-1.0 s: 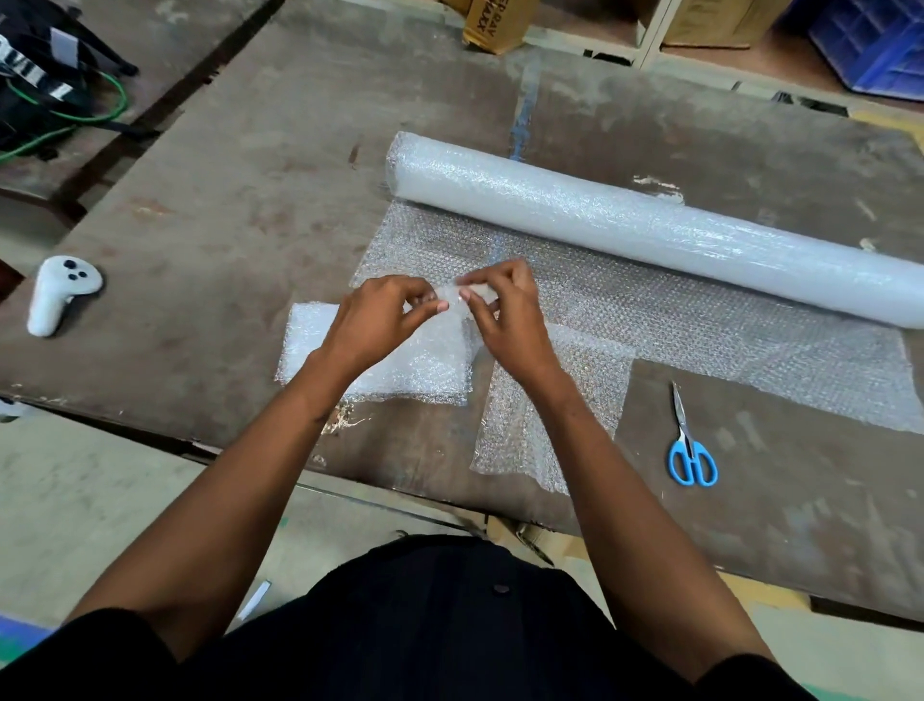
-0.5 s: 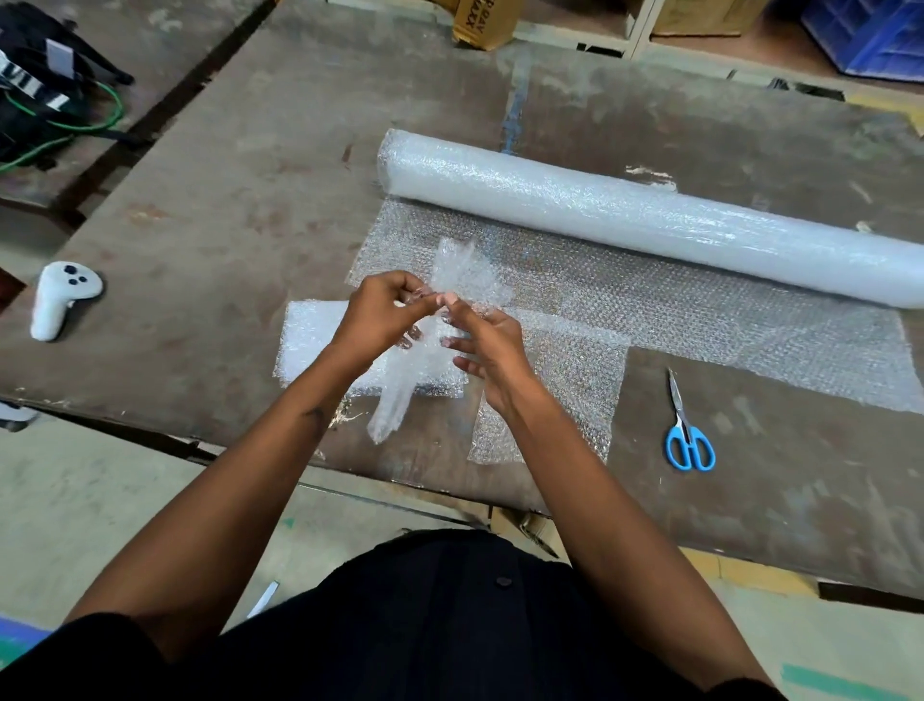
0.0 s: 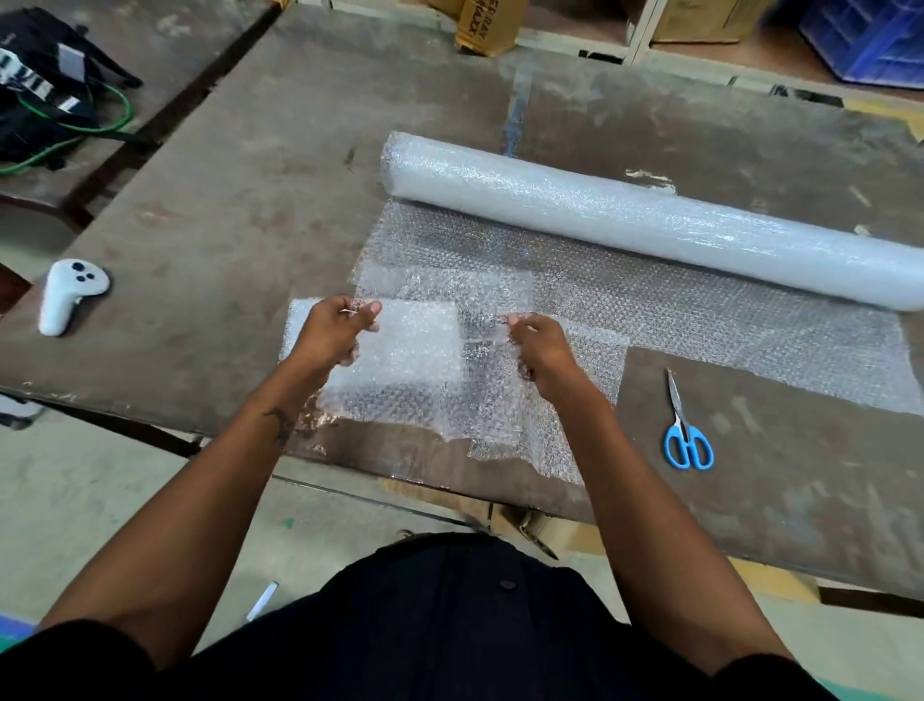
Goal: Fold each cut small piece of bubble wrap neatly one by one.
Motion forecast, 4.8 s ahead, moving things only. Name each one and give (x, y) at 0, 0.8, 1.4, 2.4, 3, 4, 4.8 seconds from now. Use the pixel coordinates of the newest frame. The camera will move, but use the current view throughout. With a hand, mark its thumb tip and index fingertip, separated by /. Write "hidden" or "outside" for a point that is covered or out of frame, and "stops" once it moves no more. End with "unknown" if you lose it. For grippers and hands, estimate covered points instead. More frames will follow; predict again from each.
small cut bubble wrap piece: (430, 351) (417, 365) (428, 337) (438, 297) (401, 320) (370, 332) (375, 341)
left hand: (374, 300)/(365, 317) (365, 354)/(366, 335) (345, 340)/(358, 331) (350, 269)/(361, 265) (310, 270)/(329, 298) (344, 289)/(313, 254) (416, 321)/(389, 280)
right hand: (515, 319)/(510, 326) (496, 360)/(504, 346) (510, 348)/(502, 337) (545, 303)/(519, 265) (487, 282)/(479, 305) (392, 310)/(413, 269) (474, 326)/(492, 312)

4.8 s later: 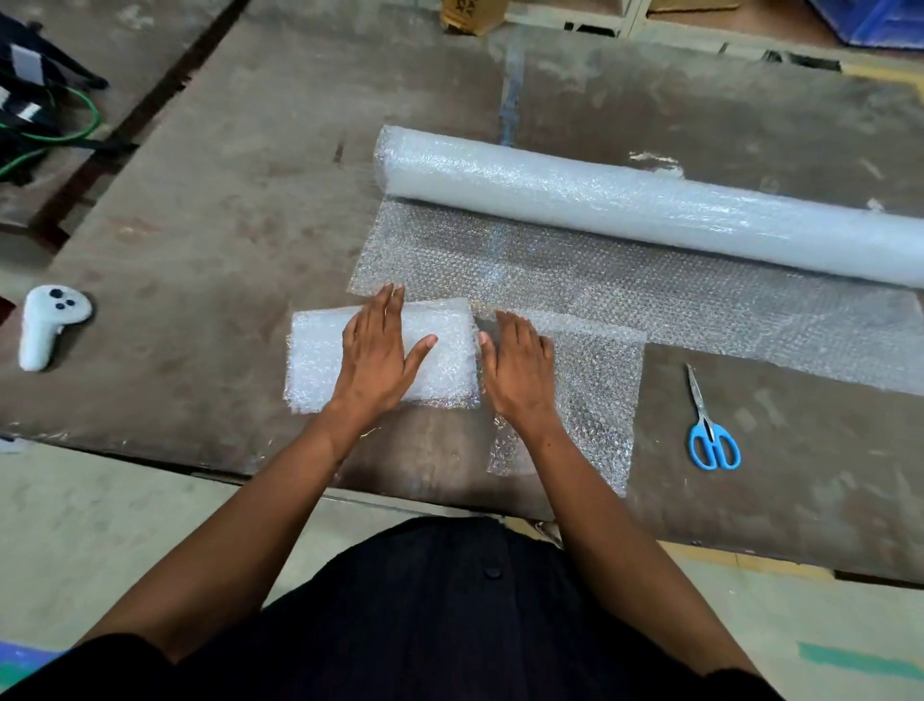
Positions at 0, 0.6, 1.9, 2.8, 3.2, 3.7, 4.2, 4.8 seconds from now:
small cut bubble wrap piece: (569, 397) (581, 399) (574, 411) (574, 445) (558, 465) (562, 473) (551, 476) (492, 376)
left hand: (427, 334)/(394, 291) (535, 373)/(516, 362) (536, 346)/(541, 348) (493, 429)/(507, 426) (478, 448)/(490, 450) (521, 423)/(515, 399) (542, 438)/(542, 409) (418, 331)/(409, 339)
right hand: (488, 335)/(504, 317) (620, 381)/(638, 354) (629, 352)/(635, 349) (632, 471)/(619, 458) (611, 511)/(612, 499) (628, 447)/(635, 436) (598, 462)/(615, 461) (551, 330)/(561, 325)

